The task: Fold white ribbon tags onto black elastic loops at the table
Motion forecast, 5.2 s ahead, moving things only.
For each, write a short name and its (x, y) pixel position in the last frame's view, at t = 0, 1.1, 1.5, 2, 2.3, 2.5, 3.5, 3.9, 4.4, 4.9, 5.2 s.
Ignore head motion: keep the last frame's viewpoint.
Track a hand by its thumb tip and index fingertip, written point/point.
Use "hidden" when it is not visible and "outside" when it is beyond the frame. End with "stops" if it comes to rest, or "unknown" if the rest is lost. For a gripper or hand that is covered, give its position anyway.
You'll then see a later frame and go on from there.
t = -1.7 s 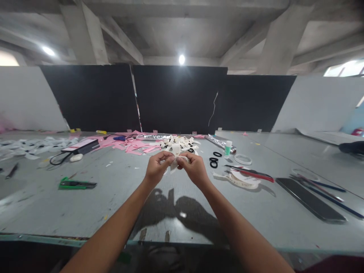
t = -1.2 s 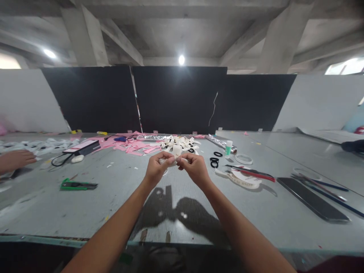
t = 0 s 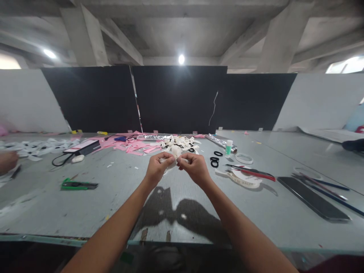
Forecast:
white ribbon bow: (176, 157) (177, 156) (177, 160) (177, 159) (176, 156) (177, 157) (181, 160) (178, 167) (178, 159) (175, 161) (174, 163)
black elastic loop: (214, 164) (214, 164) (214, 164) (214, 164) (214, 164) (214, 164) (214, 164) (214, 164) (207, 158) (199, 152) (178, 156)
left hand: (175, 158)/(173, 160) (176, 159)/(175, 160) (176, 160)/(176, 162) (173, 157)/(173, 160) (170, 155)/(170, 157) (168, 153)/(168, 155) (171, 160)/(171, 155) (177, 164)/(178, 170) (175, 164)/(176, 167) (173, 164)/(176, 161) (171, 164)/(175, 160)
right hand: (177, 159)/(177, 162) (180, 159)/(180, 161) (178, 162)/(178, 163) (180, 158)/(180, 161) (180, 155)/(180, 159) (184, 153)/(183, 156) (186, 159)/(186, 160) (182, 163)/(183, 165) (207, 159)/(205, 156) (198, 155)/(196, 150) (183, 162)/(178, 160)

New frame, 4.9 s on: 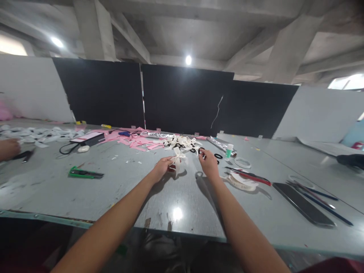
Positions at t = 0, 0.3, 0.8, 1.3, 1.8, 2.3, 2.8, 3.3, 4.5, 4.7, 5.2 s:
black elastic loop: (202, 152) (183, 155) (180, 157) (179, 159) (181, 163) (183, 164) (183, 164) (182, 165) (181, 165) stops
left hand: (176, 161)/(179, 159) (175, 161)/(179, 158) (173, 161)/(177, 156) (175, 156)/(178, 157) (181, 159)/(180, 155) (176, 157)/(179, 154) (180, 160)/(183, 157) (183, 164)/(181, 156) (179, 157)/(179, 160) (179, 158)/(176, 163) (183, 162)/(179, 163)
right hand: (201, 155)/(199, 150) (187, 161)/(181, 158) (185, 164)/(179, 160) (185, 166)/(178, 163) (183, 159)/(184, 157) (185, 160)/(183, 160) (184, 160)/(184, 161) (183, 161)/(181, 160) (182, 161)/(181, 159) (180, 163)/(181, 162) (180, 162)/(181, 164)

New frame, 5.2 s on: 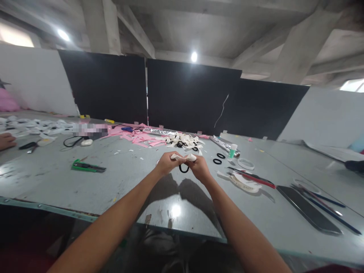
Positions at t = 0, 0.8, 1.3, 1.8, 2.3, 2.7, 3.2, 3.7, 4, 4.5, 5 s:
white ribbon bow: (184, 158) (182, 158) (181, 152) (180, 157) (181, 161) (180, 163) (196, 142) (195, 142) hidden hidden hidden
black elastic loop: (184, 166) (182, 166) (181, 158) (186, 163) (186, 166) (185, 169) (197, 147) (194, 147) hidden hidden hidden
left hand: (185, 160)/(182, 161) (184, 160)/(181, 163) (179, 152)/(177, 156) (178, 153)/(178, 153) (182, 155)/(182, 158) (181, 156)/(181, 156) (182, 163)/(185, 163) (186, 177)/(191, 176) stops
right hand: (183, 159)/(184, 162) (184, 159)/(183, 163) (187, 157)/(187, 155) (187, 156)/(185, 159) (185, 158)/(186, 161) (183, 160)/(184, 164) (198, 140)/(201, 143) (196, 134)/(197, 132) (184, 141)/(180, 142) (186, 140)/(181, 138) (184, 143)/(181, 143)

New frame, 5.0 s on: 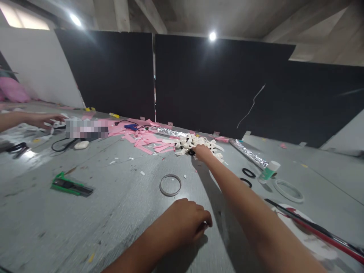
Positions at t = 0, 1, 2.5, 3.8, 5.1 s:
red utility knife: (313, 228) hidden (290, 223) (254, 230) (251, 231)
printed white ribbon strip: hidden hidden (269, 254) (239, 234) (217, 229)
left hand: (203, 229)/(210, 228) (206, 230)/(210, 231) (239, 251)/(232, 245) (243, 236)/(234, 234) (211, 229)/(202, 227)
right hand: (198, 152)/(194, 150) (233, 155)/(230, 154) (301, 236)/(293, 221) (250, 242)/(259, 248) (243, 244)/(252, 252)

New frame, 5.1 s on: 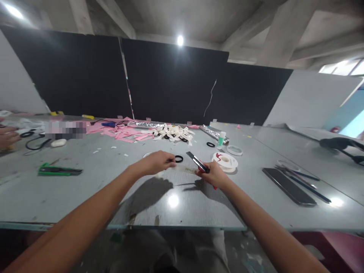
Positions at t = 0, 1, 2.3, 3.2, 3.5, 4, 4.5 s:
red utility knife: (204, 168) (203, 166) (222, 174) (231, 189) (234, 190) (231, 183) (236, 188)
printed white ribbon strip: (181, 168) (142, 165) (145, 166) (154, 167) stops
left hand: (175, 165)/(171, 168) (180, 156)/(181, 150) (198, 175)/(194, 174) (216, 162)/(209, 165) (221, 165)/(214, 165) (223, 171)/(220, 173) (222, 172)/(215, 178)
right hand: (197, 173)/(202, 176) (197, 171)/(201, 174) (222, 181)/(214, 176) (219, 180)/(216, 181) (224, 181)/(220, 182) (223, 182)/(222, 184) (225, 182)/(223, 186)

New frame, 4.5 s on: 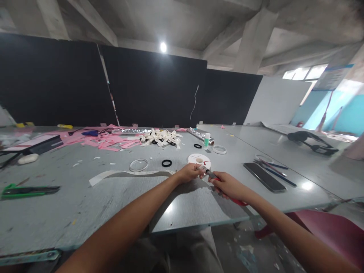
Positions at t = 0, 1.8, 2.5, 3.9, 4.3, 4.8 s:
red utility knife: (221, 184) (252, 174) (224, 205) (208, 175) (209, 176) (259, 169)
left hand: (207, 171)/(202, 178) (205, 167)/(209, 173) (198, 161)/(201, 161) (201, 169)/(198, 174) (202, 172)/(198, 175) (202, 173)/(199, 176)
right hand: (211, 180)/(210, 184) (237, 174)/(241, 180) (208, 200)/(213, 206) (202, 175)/(203, 178) (205, 177)/(206, 181) (244, 159)/(242, 163)

